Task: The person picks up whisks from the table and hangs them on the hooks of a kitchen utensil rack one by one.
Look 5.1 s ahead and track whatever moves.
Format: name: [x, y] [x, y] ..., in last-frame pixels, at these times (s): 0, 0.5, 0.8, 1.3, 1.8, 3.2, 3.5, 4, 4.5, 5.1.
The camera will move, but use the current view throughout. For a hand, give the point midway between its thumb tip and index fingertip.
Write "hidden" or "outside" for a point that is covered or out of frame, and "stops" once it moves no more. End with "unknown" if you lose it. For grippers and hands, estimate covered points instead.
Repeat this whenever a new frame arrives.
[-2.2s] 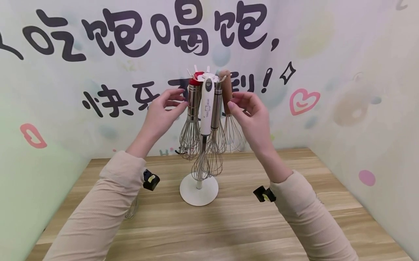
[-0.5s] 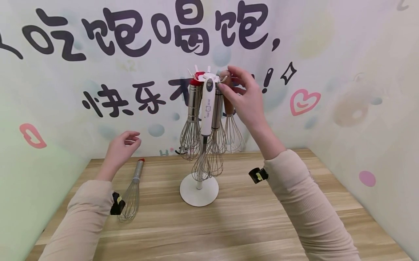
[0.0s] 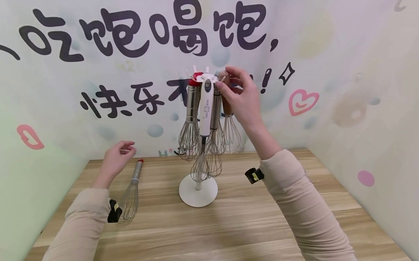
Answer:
steel whisk with red cap: [133, 191] [133, 191] [133, 191] [133, 191] [133, 191] [139, 184] [139, 185] [138, 184] [137, 180] [138, 170]
left hand: [135, 146] [134, 156] [134, 162] [134, 169] [137, 171] [138, 175] [138, 175] [136, 176] [134, 171] [135, 158]

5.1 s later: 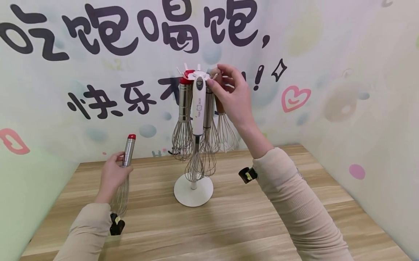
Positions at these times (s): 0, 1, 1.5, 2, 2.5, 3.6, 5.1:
steel whisk with red cap: [124, 175] [129, 162] [131, 158] [131, 153] [133, 150] [144, 137] [155, 128]
left hand: [127, 159] [131, 145] [133, 141] [133, 137] [136, 134] [148, 121] [161, 112]

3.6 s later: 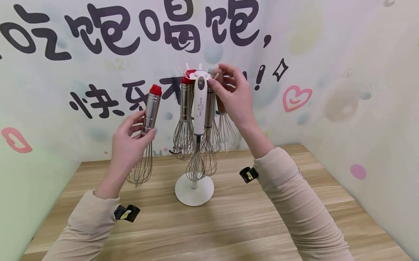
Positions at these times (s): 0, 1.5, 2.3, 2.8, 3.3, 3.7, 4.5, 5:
steel whisk with red cap: [146, 136] [157, 127] [163, 125] [164, 124] [165, 124] [163, 123] [162, 123] [167, 126]
left hand: [150, 120] [163, 111] [168, 110] [169, 109] [170, 109] [169, 108] [169, 108] [174, 112]

